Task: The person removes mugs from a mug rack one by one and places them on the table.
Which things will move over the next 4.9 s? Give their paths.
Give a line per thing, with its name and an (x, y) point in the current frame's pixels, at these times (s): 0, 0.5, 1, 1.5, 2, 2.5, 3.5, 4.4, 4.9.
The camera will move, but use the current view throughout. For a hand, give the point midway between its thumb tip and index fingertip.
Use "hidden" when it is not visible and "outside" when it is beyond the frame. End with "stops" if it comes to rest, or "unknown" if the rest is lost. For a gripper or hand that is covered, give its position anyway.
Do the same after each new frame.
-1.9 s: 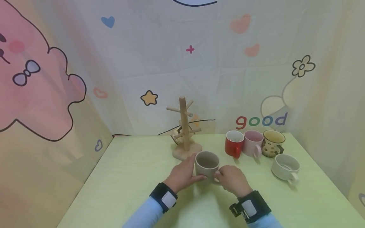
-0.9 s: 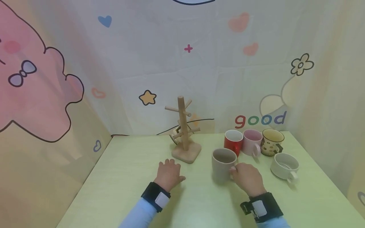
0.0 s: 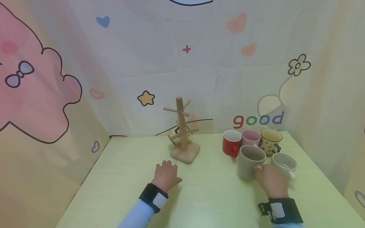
large gray-beige mug: (251, 161) (258, 161) stops
left hand: (181, 172) (181, 173) (181, 174) (181, 173) (180, 173) (180, 172) (175, 158) (178, 141) (176, 140)
right hand: (257, 169) (263, 169) (263, 169) (263, 170) (262, 170) (264, 166) (231, 160) (208, 141) (198, 131)

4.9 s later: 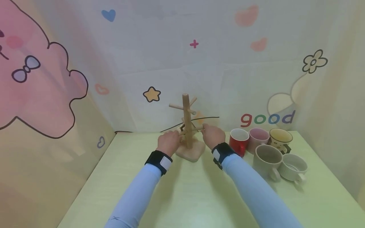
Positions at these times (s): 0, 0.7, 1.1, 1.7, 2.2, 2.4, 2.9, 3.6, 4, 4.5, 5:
left hand: (182, 138) (187, 140) (188, 140) (177, 129) (180, 122) (182, 121) (183, 124) (181, 126) (179, 128) (177, 130) (177, 132)
right hand: (204, 129) (203, 124) (204, 126) (194, 138) (188, 142) (188, 141) (188, 142) (189, 147) (196, 141) (200, 136) (200, 133)

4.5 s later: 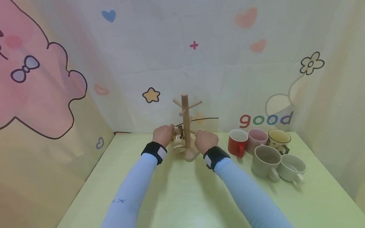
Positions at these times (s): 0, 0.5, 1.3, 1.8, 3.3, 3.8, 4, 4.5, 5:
left hand: (177, 130) (177, 133) (178, 135) (177, 135) (174, 140) (172, 142) (171, 142) (170, 141) (174, 142)
right hand: (199, 137) (200, 134) (200, 132) (200, 132) (206, 140) (207, 155) (212, 161) (220, 168) (221, 171)

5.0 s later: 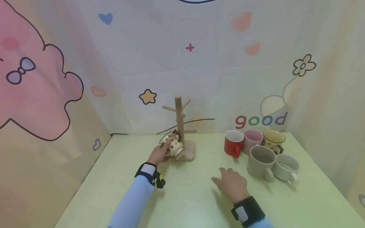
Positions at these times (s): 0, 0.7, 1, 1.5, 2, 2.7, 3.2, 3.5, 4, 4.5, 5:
cream spotted mug with brown handle: (172, 146) (172, 146) (172, 146) (169, 147) (166, 147) (165, 154) (179, 158) (186, 158) (197, 160) (206, 162) (207, 163)
left hand: (171, 142) (174, 141) (174, 141) (171, 141) (168, 142) (167, 149) (180, 151) (186, 151) (198, 153) (206, 158) (207, 159)

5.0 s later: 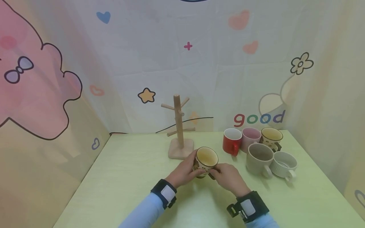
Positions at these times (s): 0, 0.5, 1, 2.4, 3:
cream spotted mug with brown handle: (206, 161) (206, 164) (210, 163) (235, 159) (235, 159)
left hand: (206, 157) (205, 159) (197, 159) (176, 165) (176, 164)
right hand: (211, 168) (212, 170) (216, 168) (237, 165) (236, 164)

